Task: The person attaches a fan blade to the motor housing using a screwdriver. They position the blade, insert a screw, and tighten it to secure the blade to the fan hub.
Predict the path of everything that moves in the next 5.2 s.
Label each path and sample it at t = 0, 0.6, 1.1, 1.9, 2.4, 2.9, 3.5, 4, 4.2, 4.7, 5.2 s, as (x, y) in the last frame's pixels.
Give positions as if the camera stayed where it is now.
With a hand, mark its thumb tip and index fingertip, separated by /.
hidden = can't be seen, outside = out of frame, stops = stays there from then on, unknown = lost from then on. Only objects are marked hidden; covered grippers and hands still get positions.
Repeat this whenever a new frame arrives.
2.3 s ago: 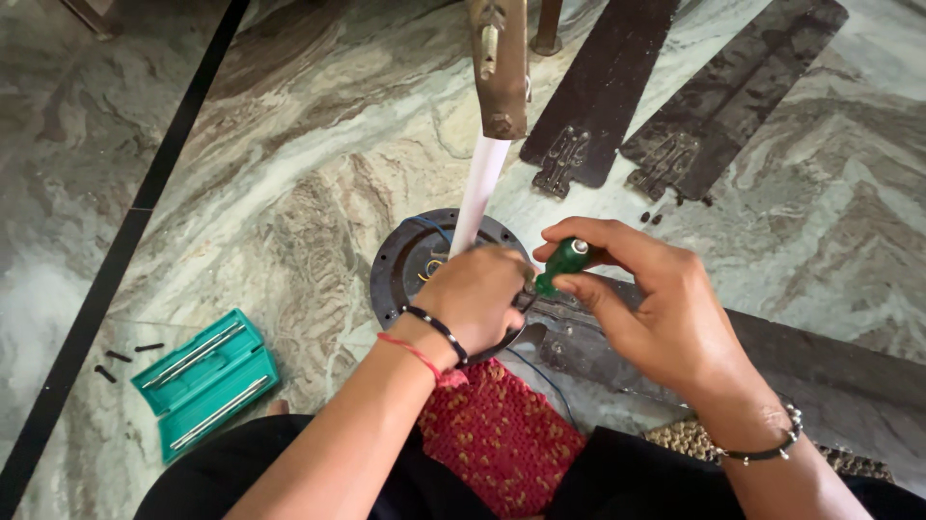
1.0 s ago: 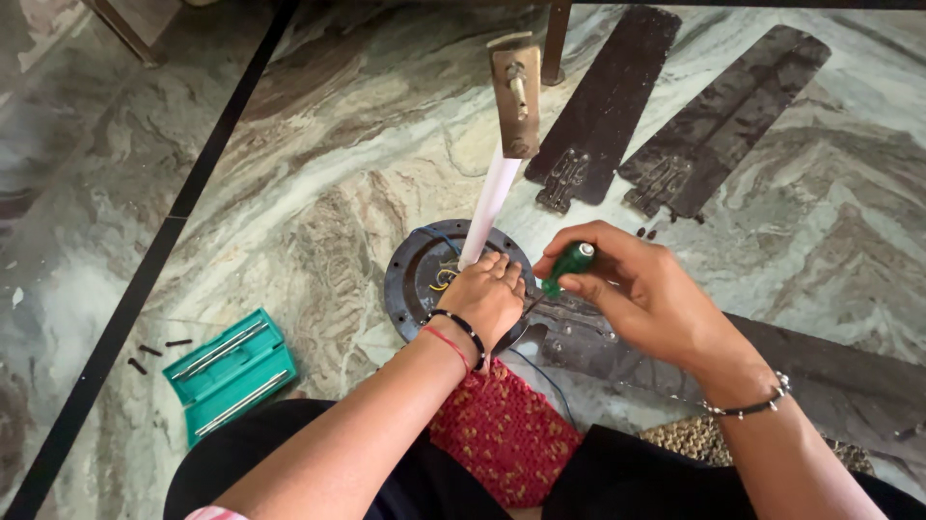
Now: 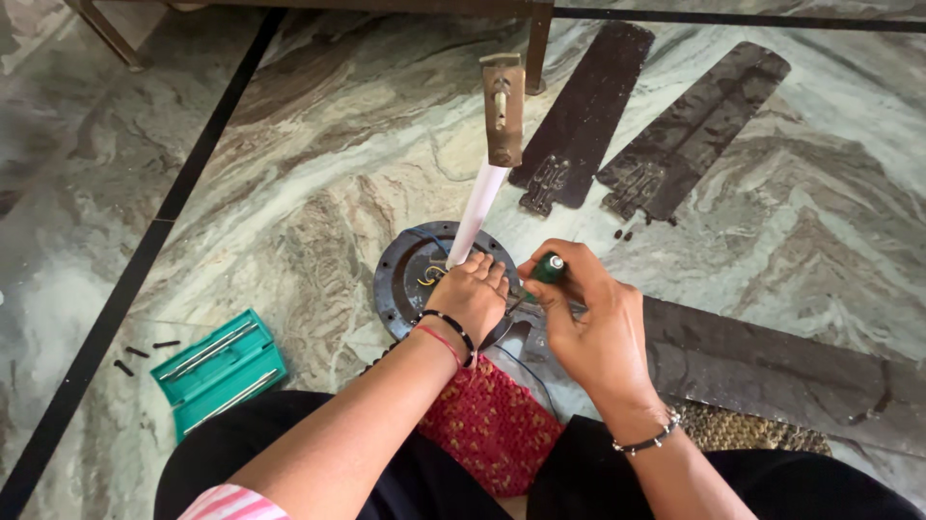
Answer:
green-handled screwdriver: (540, 277) (547, 285) (596, 254) (604, 279) (608, 328) (624, 311) (613, 274) (588, 262) (587, 265) (562, 254) (594, 293)
ceiling fan motor with white downrod: (446, 289) (446, 288) (447, 288) (465, 299) (466, 308) (466, 313) (475, 318) (488, 323) (486, 328) (480, 331) (495, 339)
dark brown fan blade: (731, 364) (731, 364) (731, 364) (731, 364) (761, 362) (743, 295) (664, 189) (584, 134) (559, 136) (568, 131) (629, 149)
left hand: (497, 296)/(500, 275) (499, 297)/(500, 278) (501, 293)/(502, 276) (468, 293)/(454, 284) (472, 266)/(481, 256) (475, 270)/(481, 257) (480, 274)/(484, 260) (484, 290)/(494, 274) (489, 290)/(494, 274) (490, 289)/(500, 271) (501, 300)/(511, 284)
right hand: (533, 280)/(540, 252) (543, 283)/(554, 260) (598, 254)/(602, 231) (561, 317)/(570, 254) (566, 382)/(552, 306) (589, 356)/(577, 288) (595, 294)/(586, 244) (564, 259)/(556, 237) (555, 274)/(555, 243) (551, 268)/(560, 224) (580, 245)/(581, 265)

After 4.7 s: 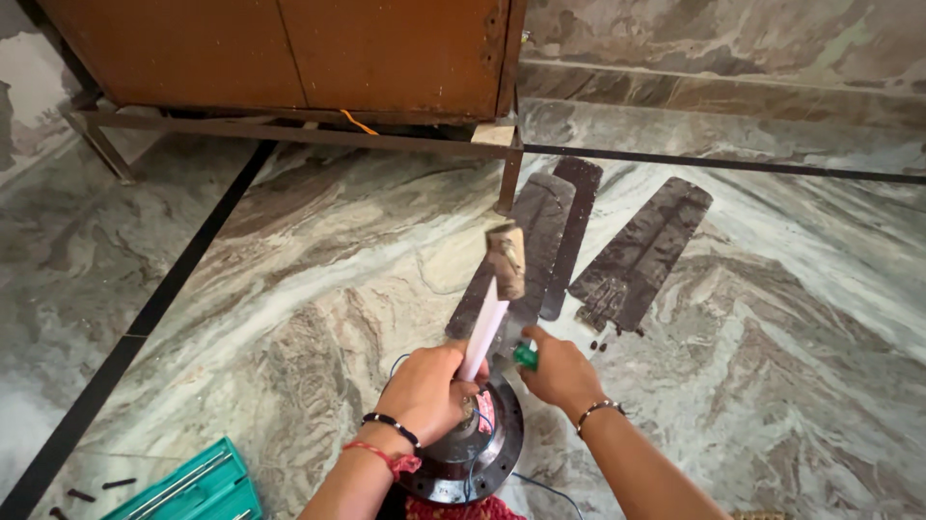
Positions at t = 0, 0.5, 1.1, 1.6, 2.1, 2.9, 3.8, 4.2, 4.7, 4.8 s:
green-handled screwdriver: (530, 358) (558, 395) (612, 389) (603, 372) (600, 375) (596, 365) (592, 424) (615, 409) (759, 392) (778, 376)
ceiling fan motor with white downrod: (460, 433) (472, 442) (506, 431) (518, 439) (516, 435) (505, 431) (511, 450) (531, 441) (623, 421) (645, 414)
dark brown fan blade: (527, 254) (576, 268) (642, 250) (573, 211) (572, 207) (568, 229) (519, 230) (525, 227) (558, 217) (566, 213)
left hand: (473, 389)/(482, 373) (483, 400)/(492, 385) (504, 420)/(512, 403) (511, 444)/(544, 441) (486, 328)/(479, 289) (505, 311)/(499, 301) (477, 314)/(471, 309) (488, 310)/(486, 304) (549, 304)/(545, 299) (564, 302)/(562, 296)
right hand: (521, 371)/(526, 332) (543, 351)/(545, 369) (597, 339)/(605, 352) (580, 325)/(597, 315) (578, 325)/(592, 315) (562, 339)/(567, 335) (564, 442)/(550, 400) (589, 428)/(590, 403) (717, 398)/(706, 386) (742, 379)/(734, 370)

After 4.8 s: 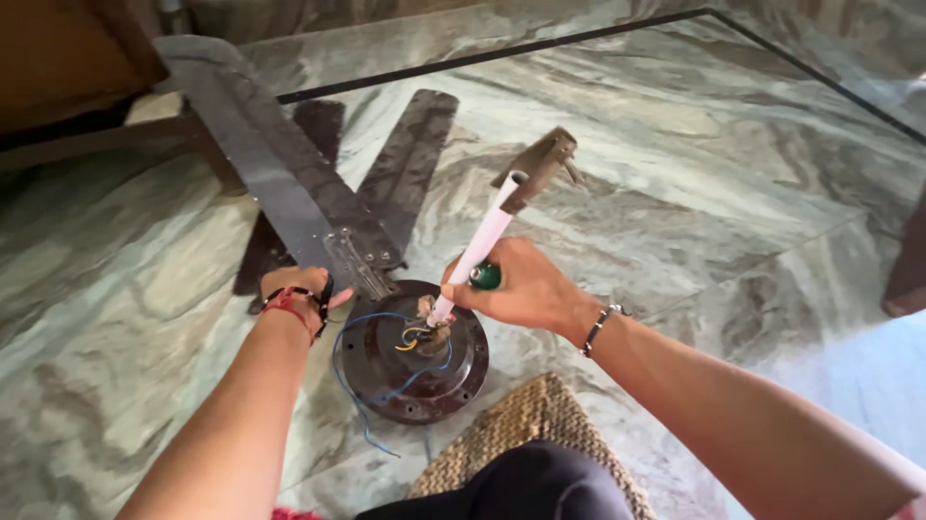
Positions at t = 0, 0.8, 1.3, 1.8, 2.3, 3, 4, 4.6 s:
green-handled screwdriver: (483, 276) (571, 213) (466, 228) (279, 296) (183, 330) (304, 330) (355, 316) (382, 264)
ceiling fan motor with white downrod: (415, 352) (528, 295) (451, 314) (324, 370) (265, 389) (257, 396) (246, 398) (219, 390)
dark brown fan blade: (282, 166) (260, 249) (144, 318) (2, 410) outside outside outside (4, 341)
dusty dark brown fan blade: (407, 170) (407, 170) (407, 170) (407, 170) (407, 170) (407, 170) (407, 170) (383, 176)
left hand: (326, 265)/(324, 259) (417, 307)/(419, 304) (337, 354)/(339, 347) (190, 423)/(195, 421) (116, 424)/(120, 430) (153, 393)/(147, 353) (261, 354)/(249, 345) (338, 253)/(315, 261)
right hand: (451, 293)/(449, 284) (554, 221)/(566, 231) (453, 237)/(468, 245) (263, 311)/(296, 303) (153, 354)/(190, 330) (289, 355)/(286, 323) (338, 320)/(326, 304) (374, 264)/(373, 244)

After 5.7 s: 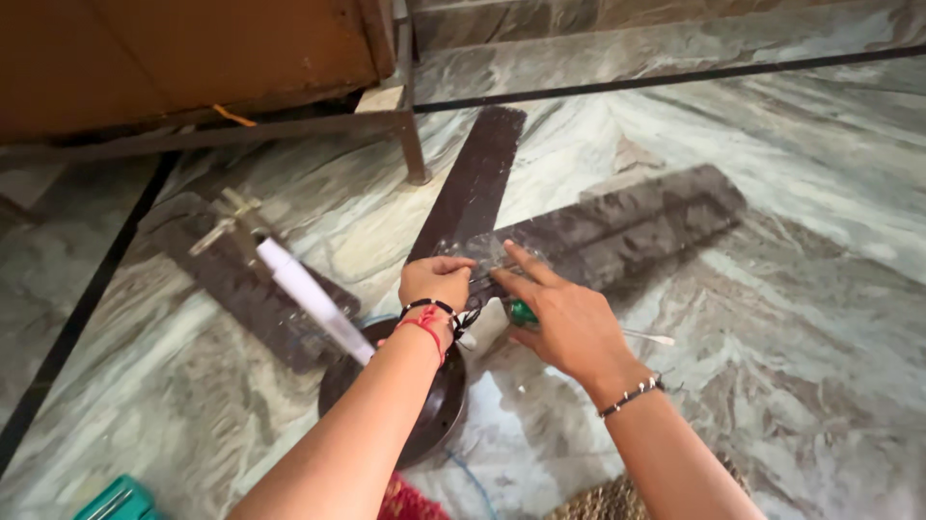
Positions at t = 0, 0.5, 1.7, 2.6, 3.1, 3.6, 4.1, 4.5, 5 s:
green-handled screwdriver: (557, 321) (552, 352) (550, 374) (542, 395) (544, 398) (543, 395) (527, 385) (519, 385) (518, 392)
dark brown fan blade: (249, 286) (249, 286) (283, 250) (330, 227) stops
dusty dark brown fan blade: (615, 234) (654, 304) (669, 357) (678, 413) (677, 408) (677, 405) (685, 408) (697, 408) (696, 408)
left hand: (463, 270)/(470, 264) (471, 309)/(481, 304) (446, 361)/(445, 342) (453, 353)/(454, 330) (456, 354)/(457, 337) (434, 432)/(444, 388) (438, 421)/(449, 381) (452, 391)/(453, 373) (456, 344)/(459, 344)
right hand: (514, 343)/(492, 270) (529, 409)/(482, 293) (543, 440)/(487, 326) (522, 462)/(480, 357) (522, 461)/(479, 357) (521, 460)/(479, 352) (476, 410)/(471, 361) (480, 389)/(479, 376) (475, 397)/(482, 376)

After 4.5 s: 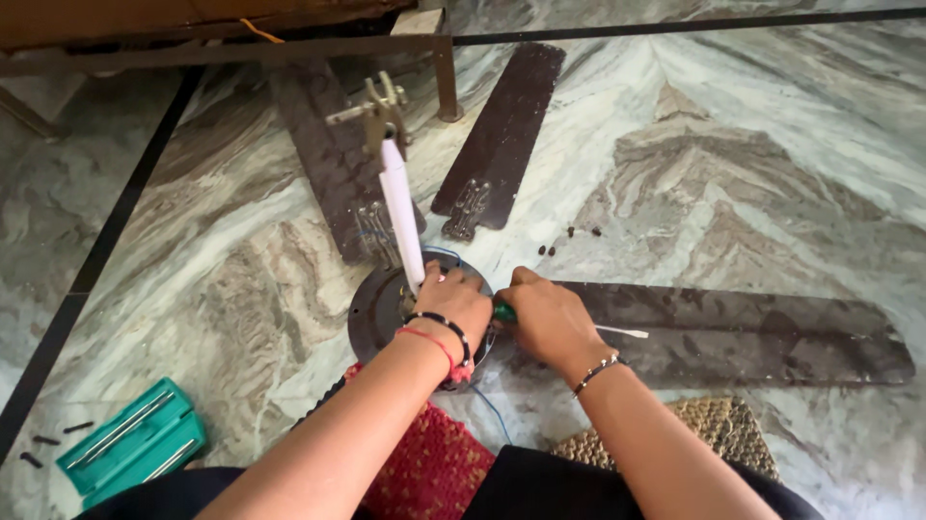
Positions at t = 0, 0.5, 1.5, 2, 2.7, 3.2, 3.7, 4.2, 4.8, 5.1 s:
green-handled screwdriver: (543, 318) (542, 323) (654, 238) (631, 236) (525, 283) (536, 280) (529, 284) (534, 298) stops
small dark screw: hidden hidden hidden (604, 230) (493, 280) (509, 276) (500, 290) (493, 296) stops
left hand: (475, 324)/(475, 309) (479, 281)/(481, 281) (594, 231)/(610, 227) (589, 232)/(598, 227) (479, 285)/(487, 246) (468, 314)/(480, 255) (480, 325)/(481, 323) (477, 334)/(479, 329) (477, 336)/(481, 334) (476, 340)/(482, 337)
right hand: (505, 322)/(503, 310) (501, 328)/(507, 309) (639, 246)/(641, 229) (610, 240)/(613, 222) (496, 290)/(496, 266) (512, 284)/(505, 269) (507, 292)/(505, 279) (507, 298)/(495, 281) (505, 304)/(494, 290) (505, 303)/(495, 293)

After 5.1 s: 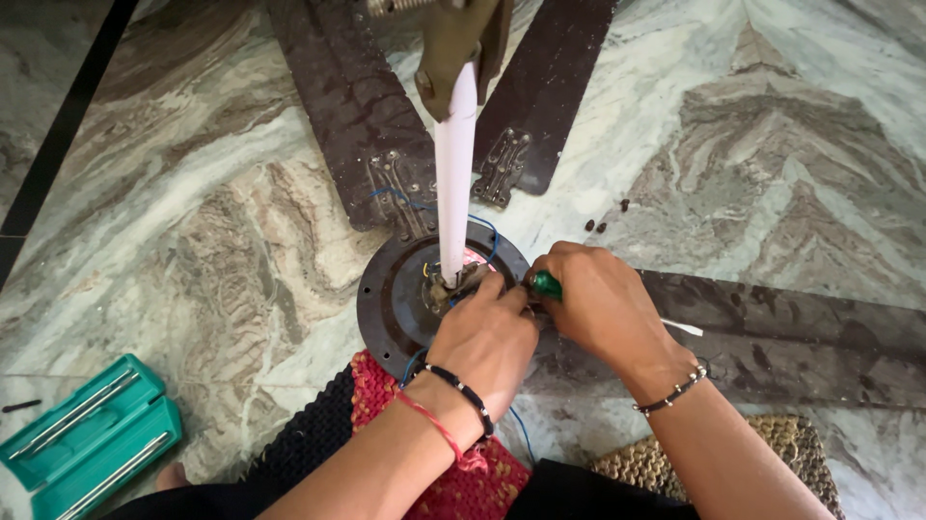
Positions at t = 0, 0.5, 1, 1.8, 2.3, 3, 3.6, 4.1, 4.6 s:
green-handled screwdriver: (579, 295) (581, 295) (582, 296) (630, 230) (633, 226) (605, 239) (599, 239) (594, 242) (589, 245)
right hand: (548, 295)/(536, 282) (550, 298)/(537, 285) (537, 297)/(537, 275) (643, 185)/(635, 167) (655, 186)/(665, 145) (604, 209)/(617, 157) (595, 215)/(608, 159) (589, 218)/(602, 162) (574, 227)/(596, 165)

